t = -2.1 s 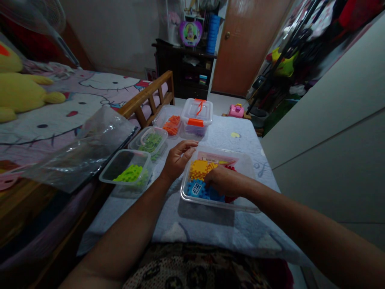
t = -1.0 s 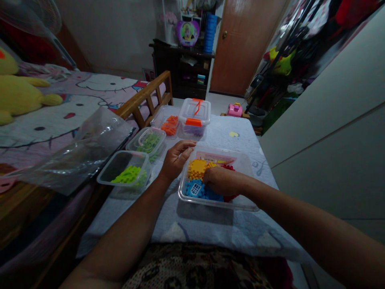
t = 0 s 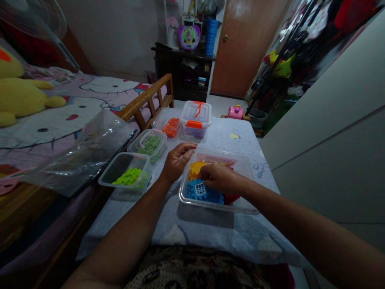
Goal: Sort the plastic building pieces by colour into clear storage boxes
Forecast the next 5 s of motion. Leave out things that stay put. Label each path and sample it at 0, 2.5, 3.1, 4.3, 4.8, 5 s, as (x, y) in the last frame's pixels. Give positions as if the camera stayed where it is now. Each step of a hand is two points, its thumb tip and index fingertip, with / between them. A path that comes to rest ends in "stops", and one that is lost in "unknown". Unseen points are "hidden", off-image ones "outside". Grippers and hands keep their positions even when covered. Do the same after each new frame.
large clear plastic tub: (219, 180) (219, 182) (220, 184) (217, 179) (214, 176) (222, 167)
bunch of red, yellow and blue building pieces: (208, 185) (213, 184) (213, 185) (213, 179) (214, 177) (227, 172)
left hand: (193, 152)/(196, 150) (194, 152)/(198, 146) (190, 155)/(193, 149) (199, 160)/(201, 152) (194, 164)/(201, 151) (200, 164)/(206, 153)
right hand: (208, 183)/(200, 181) (238, 167)/(232, 165) unknown

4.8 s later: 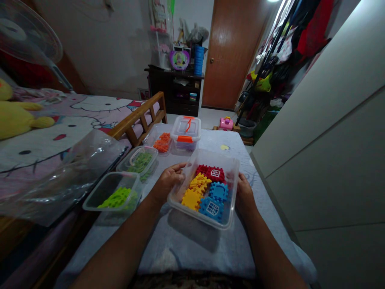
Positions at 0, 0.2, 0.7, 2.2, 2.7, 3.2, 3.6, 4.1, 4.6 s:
large clear plastic tub: (205, 189) (212, 180) (221, 179) hidden hidden hidden (244, 162) (232, 164) (230, 162)
bunch of red, yellow and blue building pieces: (205, 191) (217, 184) (223, 181) hidden (200, 186) (204, 187) (201, 187) (202, 190) (202, 190)
left hand: (184, 179)/(191, 165) (189, 179)/(196, 167) (197, 180)/(202, 169) unknown
right hand: (234, 175)/(231, 171) (244, 174)/(233, 172) (251, 176)/(229, 175) unknown

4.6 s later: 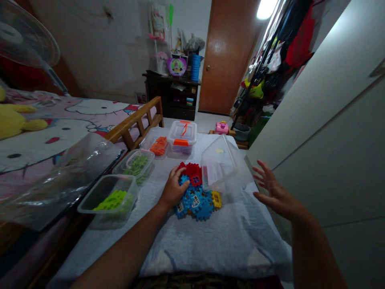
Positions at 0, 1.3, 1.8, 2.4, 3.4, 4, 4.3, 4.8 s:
large clear plastic tub: (224, 164) (224, 146) (224, 148) (231, 131) (227, 129) stops
clear orange-latched box of purple pieces: (182, 141) (182, 141) (182, 141) (182, 141) (182, 141) (185, 139) (189, 145) (196, 153)
clear lid with orange handle: (183, 131) (183, 131) (183, 131) (183, 131) (183, 131) (185, 129) (189, 135) (196, 145)
left hand: (187, 180)/(187, 169) (184, 177)/(183, 169) (218, 168)/(214, 156) (222, 135)/(221, 131) (218, 132)/(214, 127) (184, 132)/(183, 130) (183, 134)/(187, 135) (187, 143)/(193, 136)
right hand: (254, 191)/(258, 162) (228, 161)/(227, 157) (244, 144)/(245, 144) (243, 134)/(245, 136) (238, 132)/(240, 134) (220, 150)/(220, 148) (215, 149)/(214, 147) (211, 146)/(212, 148)

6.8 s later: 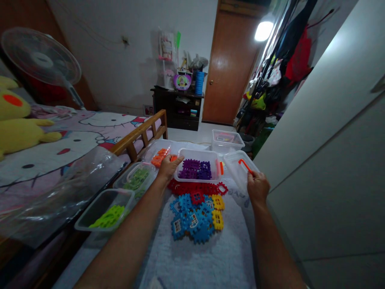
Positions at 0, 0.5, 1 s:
clear orange-latched box of purple pieces: (197, 167) (195, 172) (196, 175)
clear lid with orange handle: (243, 169) (236, 178) (239, 180)
left hand: (183, 157)/(179, 158) (179, 169)/(175, 159) (174, 177)/(169, 170)
right hand: (250, 173)/(248, 173) (239, 180)/(237, 179) (227, 185)/(224, 173)

